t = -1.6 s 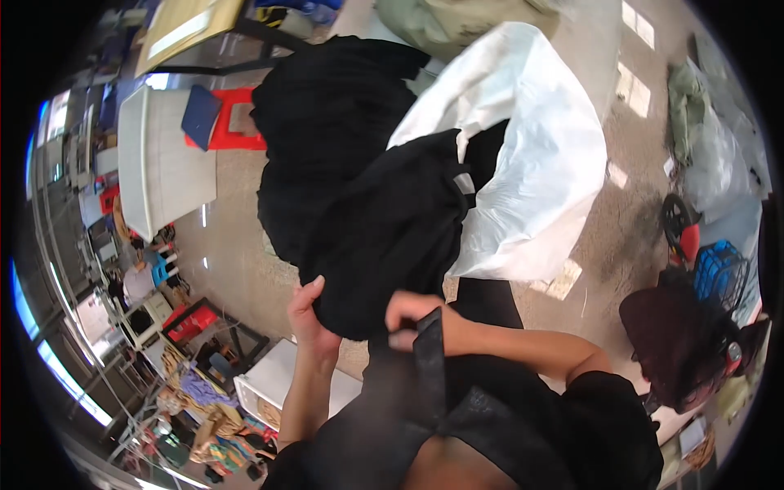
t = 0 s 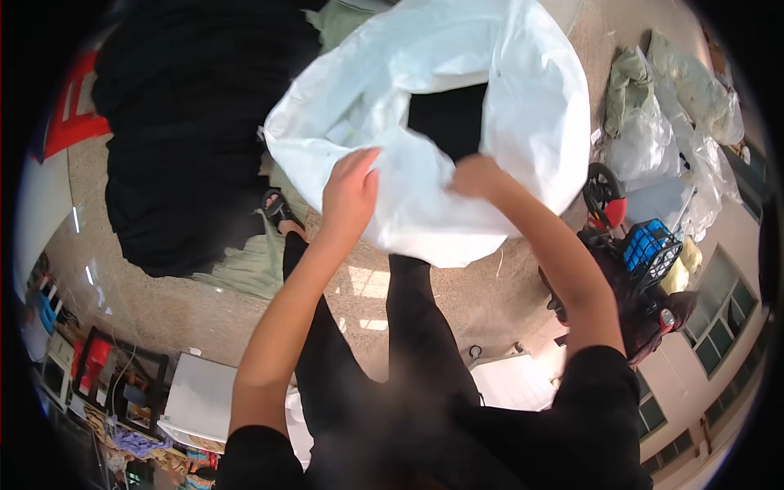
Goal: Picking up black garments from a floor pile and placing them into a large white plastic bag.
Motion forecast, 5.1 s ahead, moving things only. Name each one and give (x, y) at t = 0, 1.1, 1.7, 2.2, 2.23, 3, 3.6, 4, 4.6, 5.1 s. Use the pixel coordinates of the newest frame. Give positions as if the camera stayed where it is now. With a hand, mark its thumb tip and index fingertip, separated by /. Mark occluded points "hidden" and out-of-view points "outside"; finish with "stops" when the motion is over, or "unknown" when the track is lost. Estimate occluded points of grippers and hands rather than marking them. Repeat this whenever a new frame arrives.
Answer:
large white plastic bag: (435, 135) (445, 170) stops
bundle of black garments: (447, 119) (447, 119) (444, 130) (427, 125) (427, 122) (443, 207) (443, 196) (449, 194) (453, 190) (459, 189)
left hand: (375, 179)/(376, 159) (458, 98)/(474, 80) (454, 57)/(453, 34) (452, 70)/(446, 32) (453, 68)/(444, 30) (446, 278)/(448, 250) (444, 254)/(451, 221) (427, 242)/(424, 253) (422, 249)/(414, 242) (412, 249)/(413, 256)
right hand: (449, 191)/(465, 183) (500, 74)/(514, 70) (493, 71)/(501, 65) (479, 79)/(481, 71) (479, 78)/(481, 71) (479, 293)/(472, 256) (499, 283)/(503, 263) (499, 206)/(506, 186) (471, 182)/(475, 164) (512, 174)/(517, 164)

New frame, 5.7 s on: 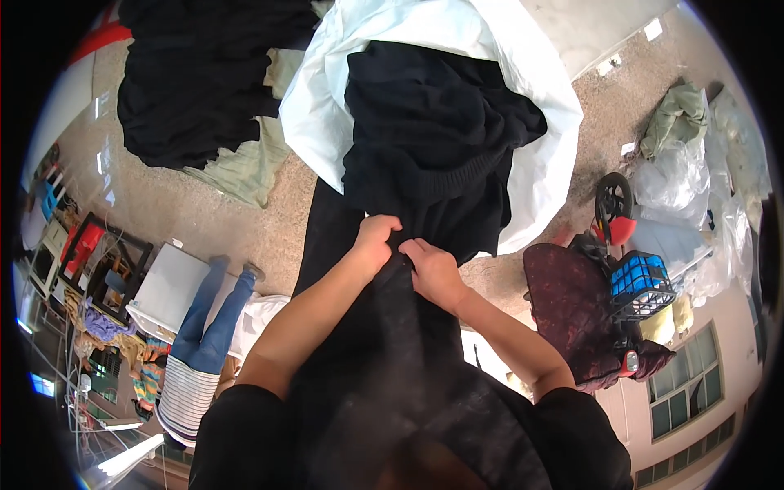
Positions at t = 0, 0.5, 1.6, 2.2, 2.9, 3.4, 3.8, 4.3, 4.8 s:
bundle of black garments: (432, 147) (434, 141) (433, 140) (432, 137) (432, 137) (430, 137) (431, 136) (462, 273) (92, 377)
left hand: (400, 219)/(401, 217) (393, 215)/(399, 210) (399, 209)/(400, 202) (400, 208)/(395, 204) (401, 196)/(399, 204) (395, 202)/(395, 199) (387, 188)/(386, 191) (398, 287)/(338, 236) (142, 430)/(123, 406)
right hand: (407, 260)/(408, 250) (439, 187)/(453, 152) (452, 149)/(448, 129) (438, 168)/(436, 155) (399, 225)/(395, 216) (424, 205)/(421, 198) (400, 221)/(406, 196) (437, 452)/(423, 435) outside

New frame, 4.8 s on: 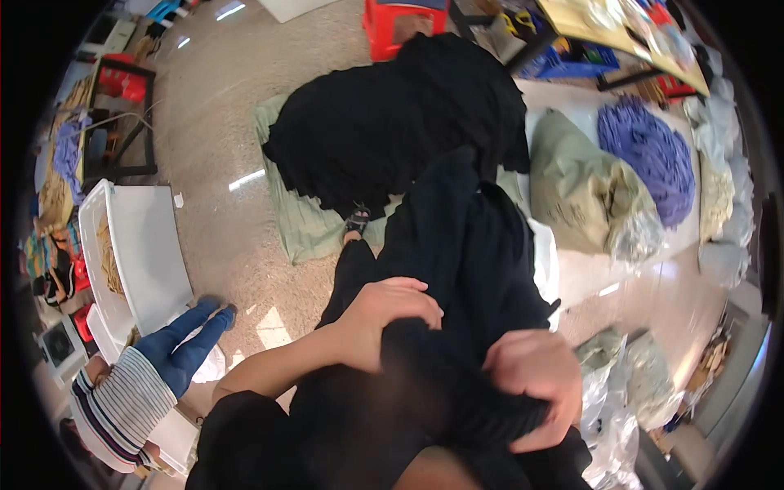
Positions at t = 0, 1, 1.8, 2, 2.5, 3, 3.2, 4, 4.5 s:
bundle of black garments: (466, 288) (335, 141) stops
small bundle of black garments: hidden hidden (494, 306) (494, 306) (503, 303) (479, 282) (477, 277) (470, 264) (451, 288)
left hand: (420, 360)/(424, 328) (325, 184)/(309, 177) (357, 216)/(357, 208) (430, 266)/(436, 262) (505, 279)/(510, 268) (488, 283)/(486, 284) (494, 283)/(489, 280) (508, 288)/(500, 284) (489, 316)/(488, 313)
right hand: (507, 439)/(505, 393) (339, 145)/(360, 115) (380, 190)/(392, 178) (466, 288)/(469, 288) (538, 302)/(538, 303) (494, 309)/(501, 307) (479, 333)/(487, 327) (482, 296)/(484, 295) (482, 329)/(481, 324)

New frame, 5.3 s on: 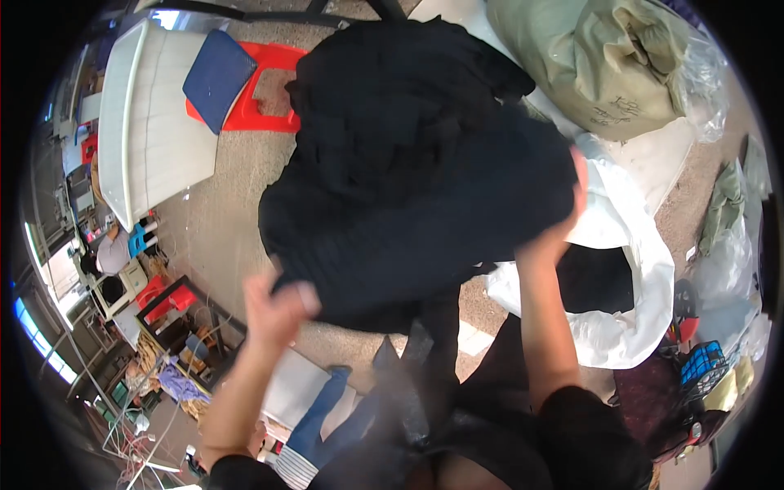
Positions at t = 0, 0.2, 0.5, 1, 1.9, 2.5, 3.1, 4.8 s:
large white plastic bag: (594, 260) (594, 260) (594, 260) (594, 260) (565, 284) (579, 302) (561, 290) (589, 295)
small bundle of black garments: (429, 227) (388, 88) (388, 88) (414, 101) (524, 165) hidden hidden hidden
bundle of black garments: (594, 279) (594, 279) (594, 279) (594, 279) (594, 279) (594, 279) (594, 279) (593, 307)
left hand: (299, 290)/(285, 267) (263, 125)/(237, 123) (375, 201)/(353, 198) (347, 130)/(325, 124) (554, 279)/(558, 277) (621, 277)/(623, 269) (598, 297)/(621, 301) (587, 287)/(599, 284)
right hand: (535, 160)/(544, 136) (386, 53)/(409, 17) (439, 250)/(440, 234) (487, 297)/(488, 292) (561, 328)/(563, 322) (622, 308)/(615, 310) (564, 338)/(563, 335) (565, 337)/(565, 328)

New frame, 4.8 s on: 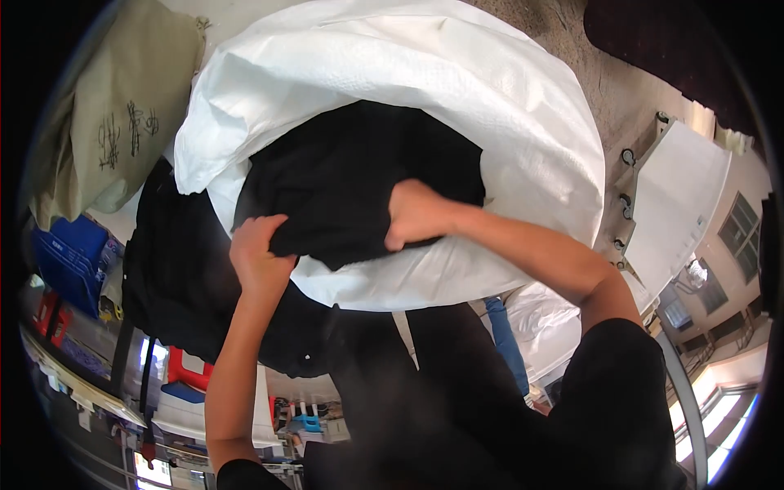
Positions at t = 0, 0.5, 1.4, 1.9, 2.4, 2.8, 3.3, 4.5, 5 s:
bundle of black garments: (361, 181) (303, 165) (314, 164) (320, 191) (331, 175) (329, 177) (337, 191) (346, 222) (339, 195)
left hand: (290, 241)/(285, 219) (302, 244)/(296, 235) (298, 250)/(311, 230) (320, 300)/(329, 271) (367, 280)/(364, 271) (381, 288)/(366, 279) (370, 302)/(364, 281) (350, 346)/(350, 329) (337, 280)/(316, 255)
right hand: (402, 241)/(397, 223) (292, 196)/(308, 182) (333, 99)/(320, 82) (334, 109)/(333, 94) (368, 258)/(359, 259) (369, 98)/(383, 57) (412, 159)/(402, 144) (449, 239)/(445, 226) (393, 161)/(407, 133)

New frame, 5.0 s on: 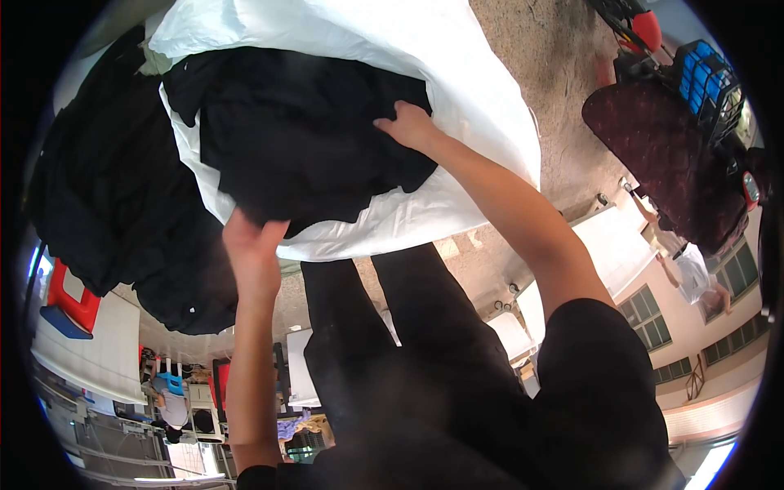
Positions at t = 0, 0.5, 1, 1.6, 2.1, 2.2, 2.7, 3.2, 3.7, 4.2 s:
bundle of black garments: (306, 135) (289, 139) (283, 159) (281, 135) (279, 134) (274, 134) (290, 147) (289, 167) (337, 486) outside
left hand: (285, 221)/(272, 183) (294, 262)/(297, 240) (272, 335)/(273, 310) (272, 258)/(281, 238) (280, 232)/(279, 223) (278, 236)/(272, 222) (236, 272)/(237, 237) (268, 304)/(252, 250) outside/(331, 484) outside
right hand: (373, 127)/(396, 109) (321, 276)/(312, 272) outside (297, 18)/(308, 50) (290, 202)/(279, 207) (317, 136)/(306, 141) (435, 101)/(443, 79) (409, 163)/(416, 168) (427, 462)/(407, 463) (286, 477)/(284, 471)

